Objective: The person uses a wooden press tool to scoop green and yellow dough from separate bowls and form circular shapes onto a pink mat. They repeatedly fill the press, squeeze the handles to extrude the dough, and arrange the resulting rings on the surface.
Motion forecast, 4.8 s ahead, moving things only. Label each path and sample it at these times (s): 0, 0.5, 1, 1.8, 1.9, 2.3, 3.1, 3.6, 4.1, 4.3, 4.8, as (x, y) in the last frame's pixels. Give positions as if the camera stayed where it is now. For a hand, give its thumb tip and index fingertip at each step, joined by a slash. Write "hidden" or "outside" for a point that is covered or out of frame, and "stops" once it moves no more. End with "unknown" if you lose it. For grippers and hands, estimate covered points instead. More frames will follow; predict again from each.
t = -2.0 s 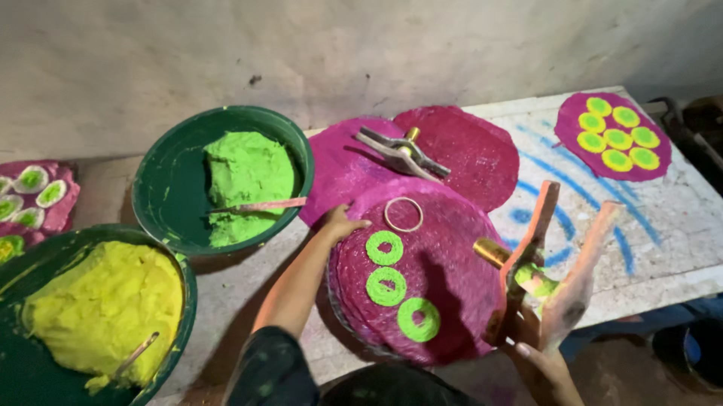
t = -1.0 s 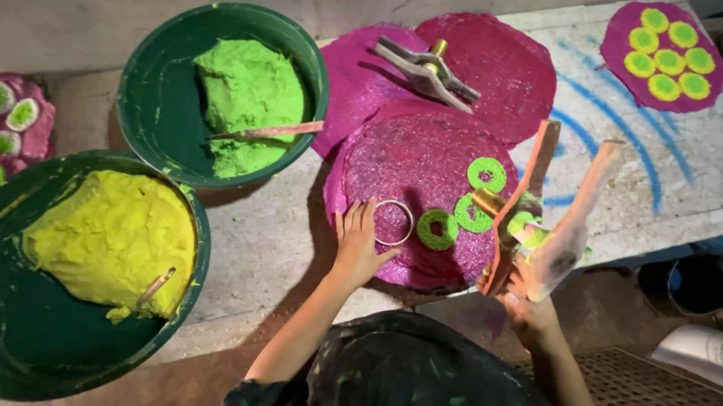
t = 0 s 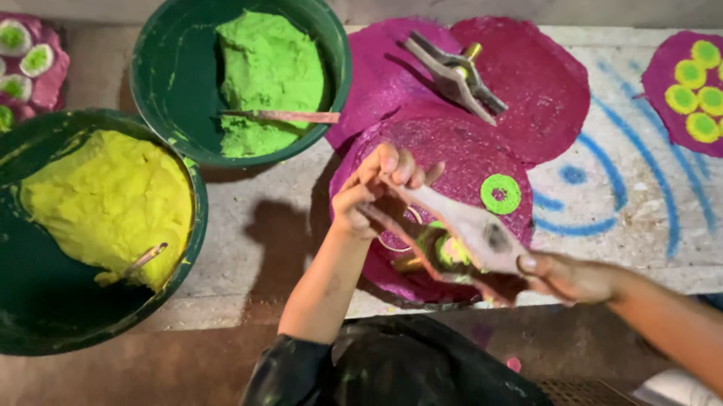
wooden dough press with brass nozzle: (463, 242) (402, 211) (416, 204) (493, 210) (511, 214) (532, 222) (477, 221) (410, 196) (405, 194) (400, 186) (419, 202)
thin ring mold: (399, 229) (399, 229) (399, 229) (399, 229) (394, 231) (398, 183) (390, 216) (380, 213) stops
left hand: (372, 193)/(383, 174) (308, 156)/(325, 154) (338, 148)/(349, 151) (396, 224)/(389, 176) (394, 258)/(388, 196) (392, 205)/(374, 151) (377, 238)/(386, 213) (302, 134)/(331, 146) (321, 142)/(336, 155) (312, 121)/(330, 139) (336, 150)/(355, 156)
right hand: (522, 256)/(485, 287) (446, 223)/(438, 231) (452, 215)/(466, 246) (545, 234)/(516, 258) (569, 247)/(515, 256) (584, 276)/(519, 250) (525, 262)/(480, 263) (449, 204)/(455, 240) (435, 203)/(452, 230) (427, 200)/(429, 203) (456, 212)/(463, 232)

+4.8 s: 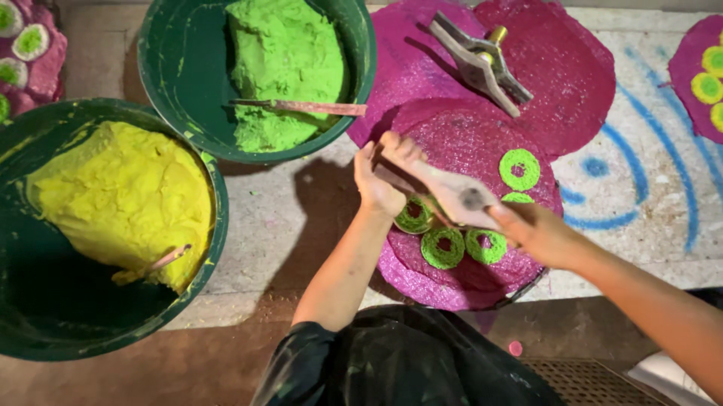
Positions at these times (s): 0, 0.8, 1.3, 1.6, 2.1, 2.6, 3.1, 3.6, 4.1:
wooden dough press with brass nozzle: (454, 200) (573, 217) (583, 232) (519, 218) (483, 195) (486, 185) (514, 187) (555, 180) (632, 230)
thin ring mold: (413, 213) (445, 201) (469, 202) (472, 208) (472, 208) (472, 208) (472, 208) (471, 204) (474, 200)
left hand: (368, 144)/(389, 151) (443, 229)/(439, 166) (473, 204)/(472, 150) (433, 114)/(484, 138) (394, 126)/(421, 148) (399, 109)/(426, 135) (435, 115)/(464, 129) (471, 233)/(477, 206) (487, 225)/(484, 190)
right hand: (493, 210)/(496, 229) (623, 263)/(551, 253) (625, 284)/(566, 288) (552, 231)/(537, 269) (520, 206)/(514, 225) (517, 200)/(509, 206) (549, 202)/(545, 213) (587, 215)/(560, 213) (652, 283)/(598, 272)

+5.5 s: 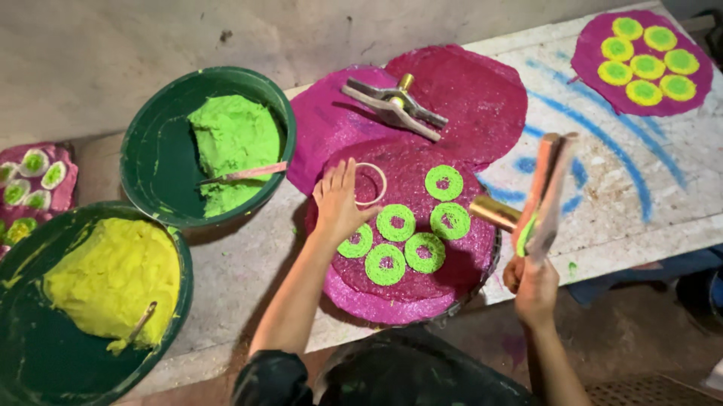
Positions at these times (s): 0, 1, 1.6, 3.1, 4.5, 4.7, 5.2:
wooden dough press with brass nozzle: (534, 220) (302, 377) (94, 261) (87, 168) (100, 161) (102, 164) (123, 165)
thin ring mold: (365, 184) (351, 180) stops
wooden-handled spatula with green dough: (245, 174) (245, 174) (245, 174) (245, 174) (232, 161) (226, 146) (220, 147)
left hand: (382, 209)/(349, 154) (279, 371)/(298, 355) (139, 287)/(146, 284) (108, 175)/(83, 153) (118, 160)/(98, 142) (131, 172)/(107, 140) (141, 175)/(120, 155)
right hand: (536, 258)/(521, 271) (352, 396)/(392, 371) (123, 241)/(64, 204) (157, 152)/(129, 137) (203, 165)/(195, 160) (200, 144)/(192, 140) (194, 152)/(189, 145)

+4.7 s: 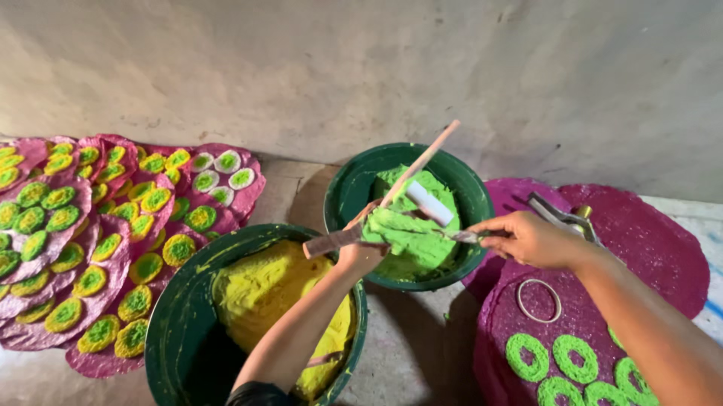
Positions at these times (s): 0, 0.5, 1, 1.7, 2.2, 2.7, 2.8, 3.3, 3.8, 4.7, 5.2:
wooden dough press with brass nozzle: (371, 220) (368, 220) (366, 205) (385, 223) (355, 237) (382, 247) (366, 237) (386, 242) (362, 210) (362, 216) (398, 191)
wooden-handled spatula with green dough: (463, 236) (458, 235) (436, 259) (455, 237) (486, 235) (464, 245) (485, 236) (459, 245) (412, 268) (455, 195) (435, 225)
left hand: (391, 237)/(386, 202) (382, 235)/(367, 209) (377, 222)/(372, 190) (389, 240)/(380, 201) (349, 225)/(364, 218) (378, 238)/(386, 231) (356, 229)/(368, 222) (400, 248)/(407, 234) (374, 222)/(367, 191) (362, 249)/(372, 233) (414, 215)/(413, 208)
right hand: (488, 244)/(470, 234) (477, 249)/(468, 238) (448, 273)/(440, 253) (460, 241)/(451, 235) (483, 243)/(459, 233) (435, 261)/(431, 258) (472, 246)/(462, 243) (427, 259)/(424, 253) (419, 271)/(412, 246) (476, 214)/(460, 188) (437, 237)/(434, 215)

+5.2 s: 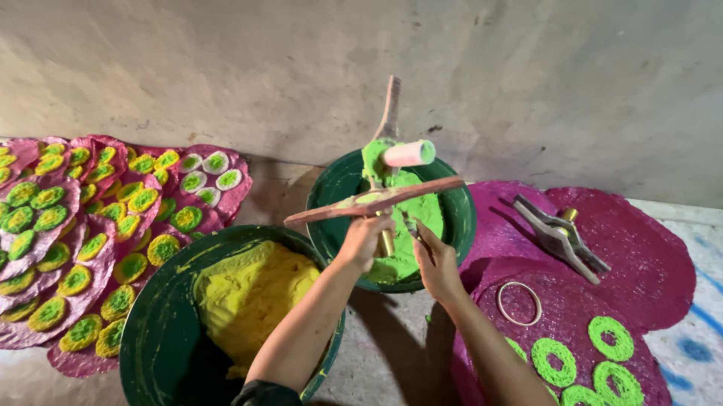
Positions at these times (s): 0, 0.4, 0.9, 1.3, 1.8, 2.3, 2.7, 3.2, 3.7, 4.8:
wooden dough press with brass nozzle: (376, 197) (396, 205) (352, 205) (409, 315) outside outside outside outside outside (541, 383)
thin ring mold: (519, 303) (519, 303) (519, 303) (519, 303) (519, 303) (519, 303) (519, 303) (517, 399) stops
round pink mat on tray: (556, 338) (556, 338) (556, 338) (556, 338) (556, 338) (578, 393) (558, 391) (539, 392) stops
wooden-handled spatula with green dough: (416, 231) (421, 231) (416, 262) stops
left hand: (392, 220)/(391, 214) (410, 231)/(391, 183) (365, 232)/(363, 217) (394, 350)/(399, 312) outside (515, 337)/(493, 295) (483, 375)/(462, 364) outside (505, 362)/(526, 337) (450, 328)/(463, 331)
right hand: (415, 243)/(414, 221) (413, 231)/(409, 215) (406, 231)/(415, 206) (489, 315)/(504, 245) outside outside outside outside outside (593, 402)/outside

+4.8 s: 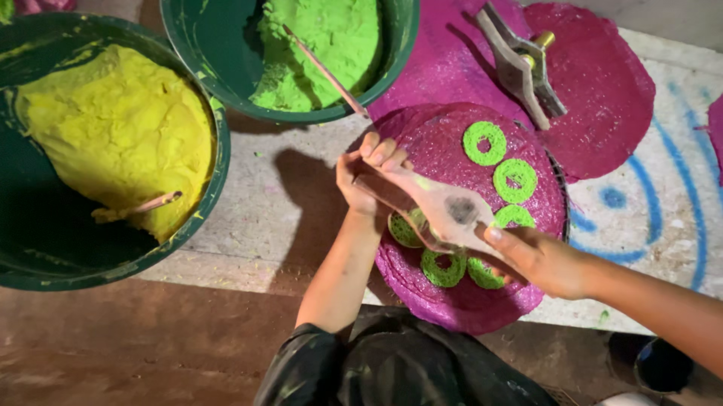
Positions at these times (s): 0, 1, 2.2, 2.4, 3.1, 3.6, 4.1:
wooden dough press with brass nozzle: (441, 212) (528, 202) (615, 265) (616, 265) (611, 267) stops
left hand: (348, 152)/(364, 157) (422, 191)/(413, 157) (426, 252)/(429, 215) (427, 255)/(431, 217) (427, 252)/(432, 215) (447, 243)/(440, 205) (439, 250)/(441, 226)
right hand: (488, 231)/(490, 264) (591, 239)/(550, 256) (662, 334)/(588, 268) (662, 333)/(584, 271) (651, 336)/(579, 277) (651, 336)/(580, 275) (645, 336)/(585, 282)

